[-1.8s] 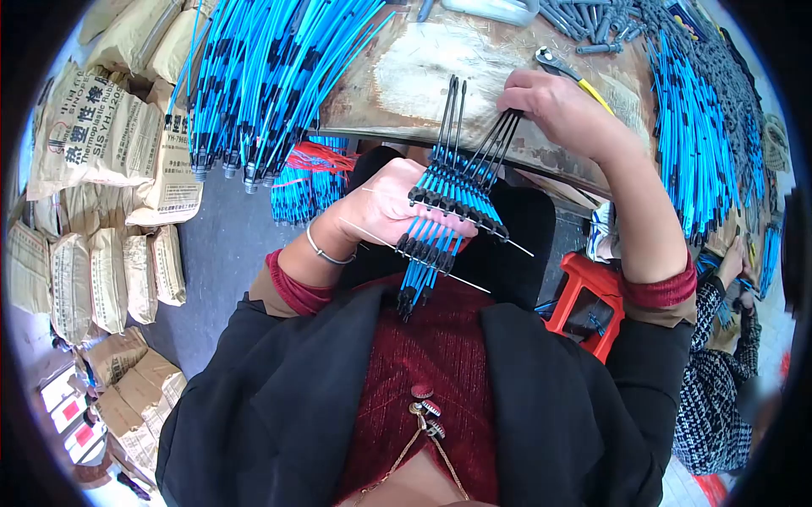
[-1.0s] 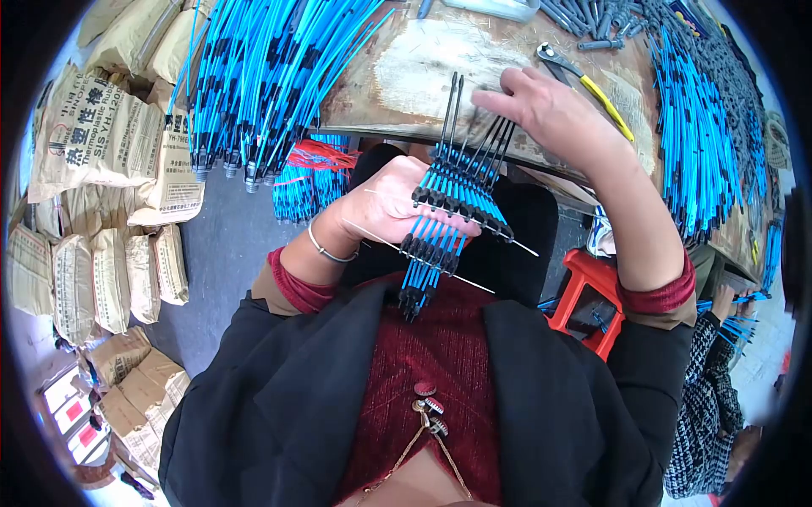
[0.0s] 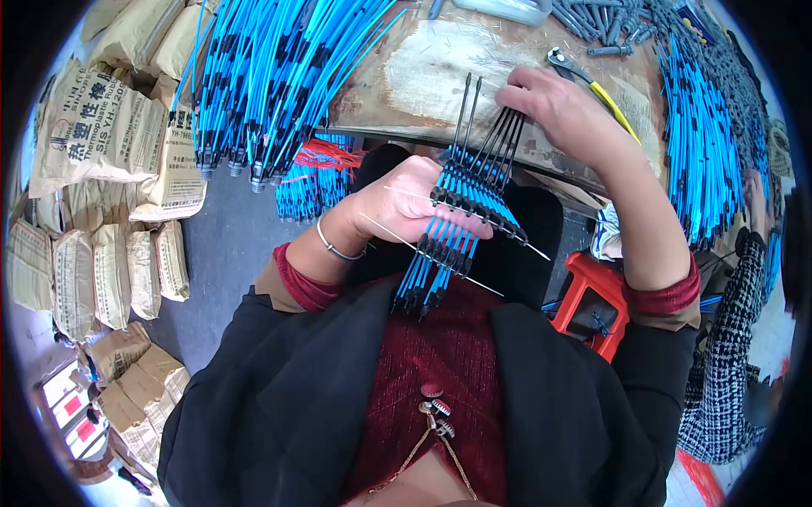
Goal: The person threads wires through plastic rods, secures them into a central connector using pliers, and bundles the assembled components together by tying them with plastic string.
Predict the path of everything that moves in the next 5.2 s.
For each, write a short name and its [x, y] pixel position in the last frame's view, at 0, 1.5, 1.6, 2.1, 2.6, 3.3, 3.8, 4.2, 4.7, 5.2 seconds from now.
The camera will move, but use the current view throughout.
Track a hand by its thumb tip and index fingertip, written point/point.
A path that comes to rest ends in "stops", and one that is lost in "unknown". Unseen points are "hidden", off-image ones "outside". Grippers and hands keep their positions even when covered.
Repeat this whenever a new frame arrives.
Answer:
bundle of blue and black rods threaded on wires: [464, 215] [468, 252] [479, 245] [480, 243] [459, 236] [497, 206] [488, 215] [467, 240] [462, 232] [465, 228]
gray notched plastic connector: hidden hidden hidden hidden hidden hidden outside [436, 172] [425, 158] [437, 163]
left hand: [473, 230]/[487, 229] [480, 269]/[492, 262] [491, 259]/[501, 253] [454, 258]/[442, 219] [468, 223]/[477, 212] outside outside [423, 169]/[446, 131] [412, 157]/[430, 118] [425, 166]/[442, 123]
right hand: [531, 105]/[512, 99] [495, 272]/[465, 223] [493, 271]/[487, 216] [462, 229]/[499, 206] [449, 229]/[466, 209] [477, 201]/[496, 190] [472, 210]/[486, 191] [456, 233]/[472, 212] [449, 222]/[471, 201] [453, 218]/[474, 198]

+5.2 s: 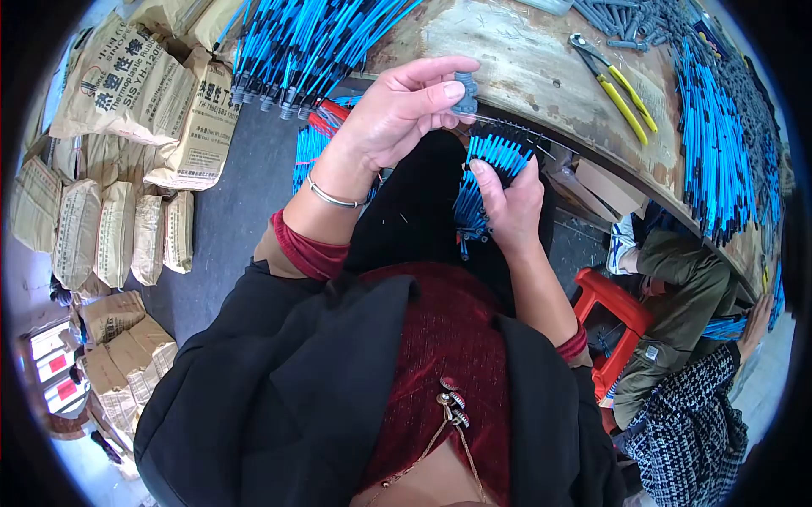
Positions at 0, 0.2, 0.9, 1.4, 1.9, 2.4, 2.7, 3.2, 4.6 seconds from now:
bundle of blue and black rods threaded on wires: [486, 175] [485, 177] [479, 171] [476, 170] [473, 164] [466, 173] [473, 193] [480, 199] [458, 177]
gray notched plastic connector: [464, 94] [470, 99] [466, 94] [467, 99] [462, 95] [452, 107] [460, 138] [481, 142] [448, 109]
left hand: [453, 91]/[472, 63] [456, 95]/[474, 67] [468, 125]/[471, 73] [464, 121]/[466, 82] [462, 120]/[461, 83] [444, 133]/[456, 91] [452, 165]/[472, 119] [466, 163]/[489, 131] [454, 130]/[445, 103]
right hand: [475, 161]/[497, 148] [474, 162]/[497, 148] [463, 154]/[491, 141] [470, 153]/[488, 142] [467, 143]/[486, 136] [465, 148]/[473, 142] [474, 166]/[472, 178] [481, 173]/[481, 171] [466, 154]/[473, 149]

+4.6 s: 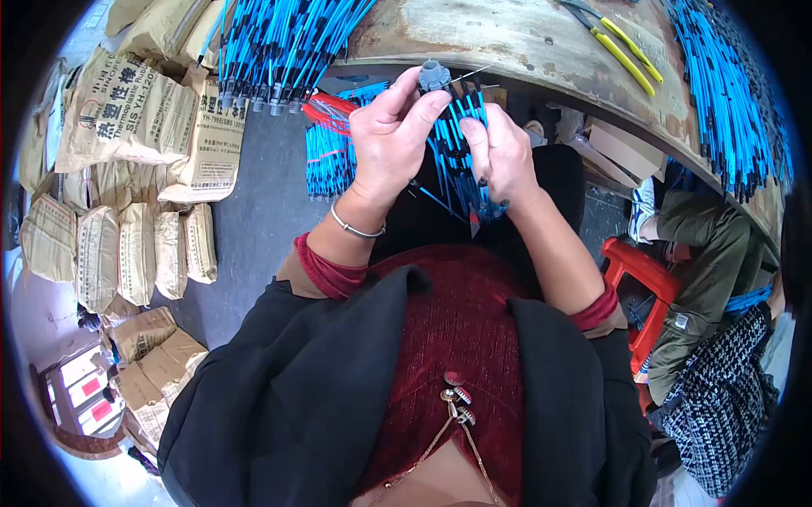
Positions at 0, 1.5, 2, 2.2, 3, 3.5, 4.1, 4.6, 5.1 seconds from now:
bundle of blue and black rods threaded on wires: [457, 146] [446, 173] [448, 180] [439, 181] [439, 191] [436, 187] [456, 186] [448, 189] [444, 195]
gray notched plastic connector: [434, 77] [417, 93] [420, 117] [406, 117] [401, 137] [398, 132] [453, 124] [447, 119] [455, 122]
yellow-handled pliers: [614, 37] [614, 37] [614, 37] [614, 37] [614, 37] [614, 37] [601, 29] [564, 147] [556, 152]
left hand: [443, 96]/[431, 71] [441, 105]/[439, 98] [446, 144]/[453, 112] [435, 143]/[439, 113] [439, 145]/[438, 138] [439, 139]/[434, 136] [492, 144]/[501, 121] [492, 176]/[484, 124] [502, 173]/[486, 117]
right hand: [462, 121]/[469, 116] [437, 137]/[454, 129] [457, 153]/[458, 148] [445, 148]/[441, 141] [449, 155]/[449, 150] [446, 158]/[448, 154] [600, 44]/[612, 16] [574, 167]/[571, 102] [582, 172]/[551, 132]

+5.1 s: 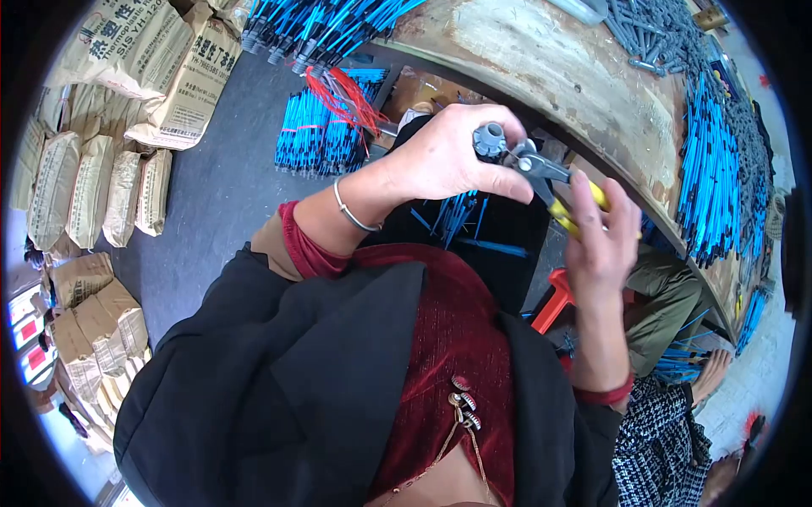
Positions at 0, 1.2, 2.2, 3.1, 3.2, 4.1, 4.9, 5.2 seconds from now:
bundle of blue and black rods threaded on wires: [459, 205] [463, 213] [469, 228] [465, 207] [468, 202] [464, 225] [470, 222] [469, 232]
gray notched plastic connector: [490, 141] [484, 157] [498, 181] [483, 144] [489, 143] [497, 178] [494, 174] [497, 193]
yellow-handled pliers: [561, 190] [566, 203] [550, 233] [591, 222] [577, 235] [550, 240] [539, 244] [530, 271]
left hand: [521, 200]/[519, 145] [506, 217]/[529, 168] [521, 229]/[525, 203] [503, 199]/[529, 118] [500, 200]/[525, 130] [511, 233]/[531, 191] [500, 234]/[516, 201] [497, 249]/[521, 215]
right hand: [581, 215]/[572, 177] [604, 249]/[611, 193] [561, 269]/[556, 232] [548, 258]/[555, 226] [530, 259]/[550, 205] [568, 280]/[559, 229] [554, 297]/[553, 230] [550, 333]/[506, 290]

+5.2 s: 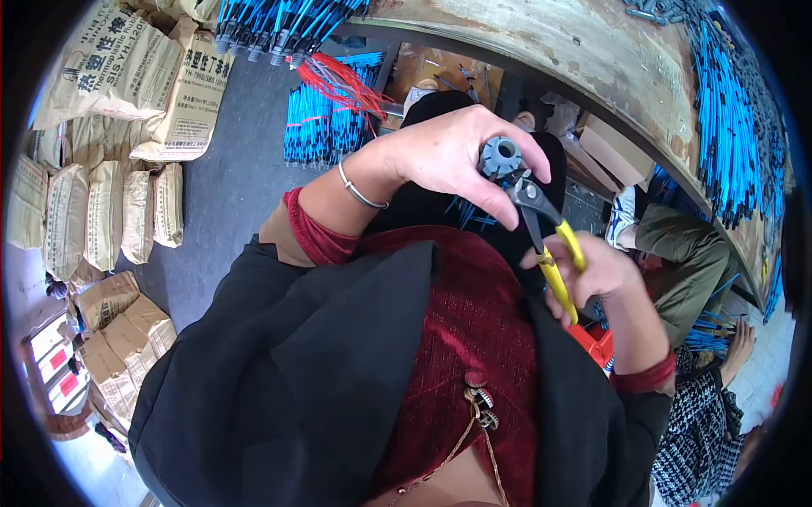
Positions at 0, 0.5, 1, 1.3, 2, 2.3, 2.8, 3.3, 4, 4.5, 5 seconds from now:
bundle of blue and black rods threaded on wires: [475, 203] [472, 197] [476, 200] [478, 202] [456, 160] [415, 92] [605, 227] [492, 169] [501, 175] [493, 172] [514, 159]
gray notched plastic connector: [500, 157] [500, 142] [486, 143] [480, 146] [410, 64] hidden hidden hidden hidden hidden hidden
yellow-handled pliers: [548, 241] [566, 208] [561, 216] [565, 215] [641, 76] [631, 77] stops
left hand: [507, 219]/[529, 180] [520, 196]/[525, 164] [508, 200]/[517, 168] [498, 205]/[515, 170] [469, 100]/[475, 73] [188, 33]/[224, 16] [468, 89]/[513, 119] [495, 198]/[495, 175] [499, 197]/[503, 178] [494, 164]/[489, 159] outside
right hand: [574, 308]/[524, 264] [590, 256]/[576, 187] [573, 260]/[569, 239] [587, 256]/[582, 228] [642, 92]/[661, 86] [590, 259]/[589, 211] [626, 299]/[685, 259] [464, 204]/[515, 142] [488, 202]/[495, 174] [483, 184]/[498, 179] [504, 171]/[509, 146]

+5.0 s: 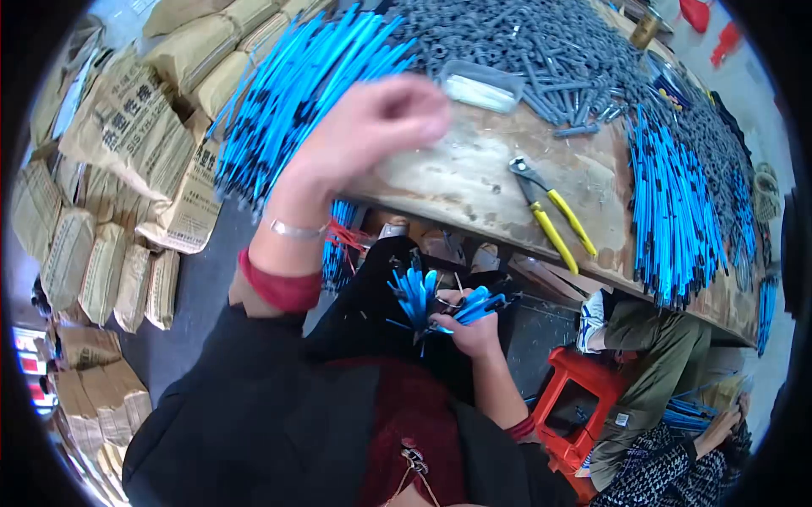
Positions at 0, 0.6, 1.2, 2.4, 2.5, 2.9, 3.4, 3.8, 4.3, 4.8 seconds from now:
bundle of blue and black rods threaded on wires: [438, 307] [454, 287] [459, 284] [373, 327] [374, 322] [380, 314] [405, 303] [412, 304] [425, 350] [426, 351]
gray notched plastic connector: hidden hidden hidden [379, 319] [381, 314] [384, 309] [410, 298] [419, 316] [430, 338] [437, 334]
left hand: [445, 136]/[440, 103] [517, 40]/[509, 22] [550, 68]/[531, 55] [365, 319]/[405, 273] [368, 317]/[402, 282] [364, 321]/[396, 298] [378, 320]/[406, 289] [406, 314]/[405, 295] [416, 346]/[427, 330] [423, 343]/[432, 325]
right hand: [429, 317]/[435, 295] [442, 299]/[446, 279] [444, 298]/[448, 279] [381, 338]/[390, 319] [383, 335]/[392, 317] [386, 325]/[397, 313] [397, 316]/[413, 300] [398, 318]/[413, 296] [433, 336]/[435, 340] [431, 348]/[440, 334]

